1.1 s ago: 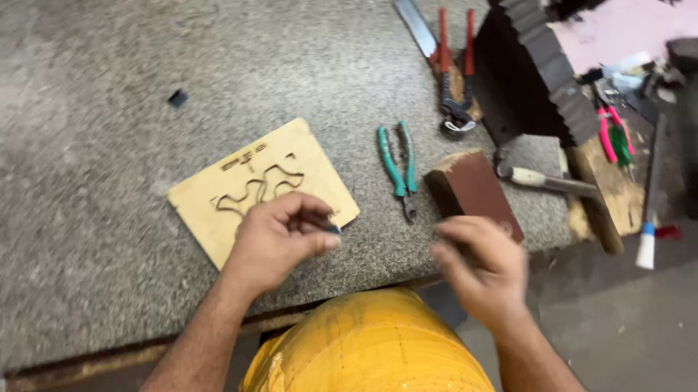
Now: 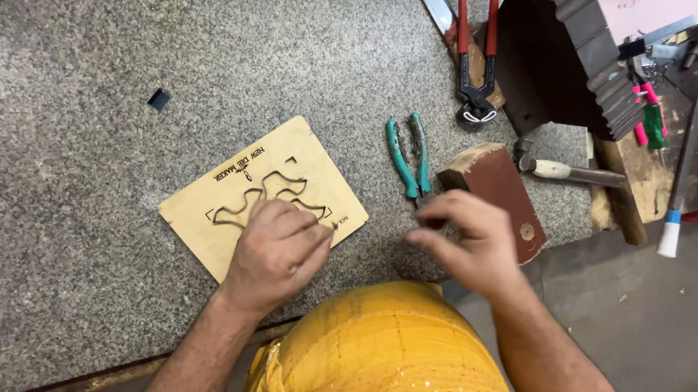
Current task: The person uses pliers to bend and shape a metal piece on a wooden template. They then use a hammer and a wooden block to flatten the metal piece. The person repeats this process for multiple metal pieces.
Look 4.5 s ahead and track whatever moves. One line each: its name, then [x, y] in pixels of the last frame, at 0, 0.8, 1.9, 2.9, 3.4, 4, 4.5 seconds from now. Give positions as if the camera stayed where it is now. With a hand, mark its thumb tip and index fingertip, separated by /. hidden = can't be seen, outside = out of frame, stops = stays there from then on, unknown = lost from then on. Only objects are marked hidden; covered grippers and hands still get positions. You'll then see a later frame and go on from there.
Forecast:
wooden die template board: [263, 203] [263, 203] [263, 203] [274, 204] [284, 198] [288, 188] [319, 214]
reddish-brown wooden block: [496, 198] [486, 198] [483, 226] [437, 205] [491, 195] [508, 183] [508, 183]
small dark metal piece: hidden [322, 203] [260, 195] stops
small dark metal piece: [158, 99] [158, 99] [158, 99] [158, 99] [158, 99] [185, 99] [251, 139]
left hand: [335, 237]/[332, 235] [323, 224]/[323, 216] [323, 264]/[277, 165] [331, 259]/[271, 165] [230, 147]/[204, 125] [183, 98]/[182, 96] [256, 227]/[255, 211]
right hand: [408, 233]/[415, 217] [490, 210]/[517, 190] [449, 266]/[537, 194] [419, 237]/[501, 165] [480, 204]/[518, 144] [337, 236]/[353, 166] [319, 137]/[331, 122]

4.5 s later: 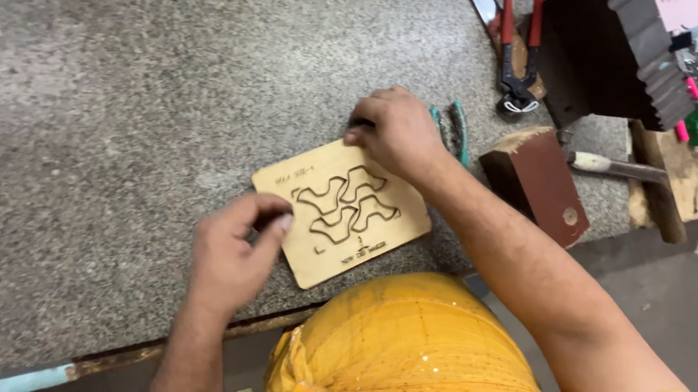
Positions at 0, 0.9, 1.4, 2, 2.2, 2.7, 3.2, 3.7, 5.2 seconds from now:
wooden die template board: [344, 210] [325, 192] stops
small dark metal piece: [283, 135] [393, 209] [391, 206] [401, 199] [405, 197] [531, 155] [660, 113] [670, 96] [644, 103]
cross-peen hammer with brown wooden handle: [661, 194] [661, 194] [661, 194] [661, 194] [661, 194] [661, 194] [604, 169] outside [694, 191]
left hand: [285, 219]/[285, 204] [381, 223]/[386, 212] [383, 223]/[387, 215] [391, 213]/[398, 190] [392, 203]/[399, 183] [508, 154]/[500, 145] [627, 127]/[632, 99] [642, 118]/[642, 89] [634, 119]/[631, 101]
right hand: [345, 136]/[357, 123] [420, 225]/[426, 218] [417, 226]/[423, 219] [426, 230]/[431, 222] [474, 247]/[481, 237] [640, 206]/[650, 198] [617, 215]/[633, 194] outside outside

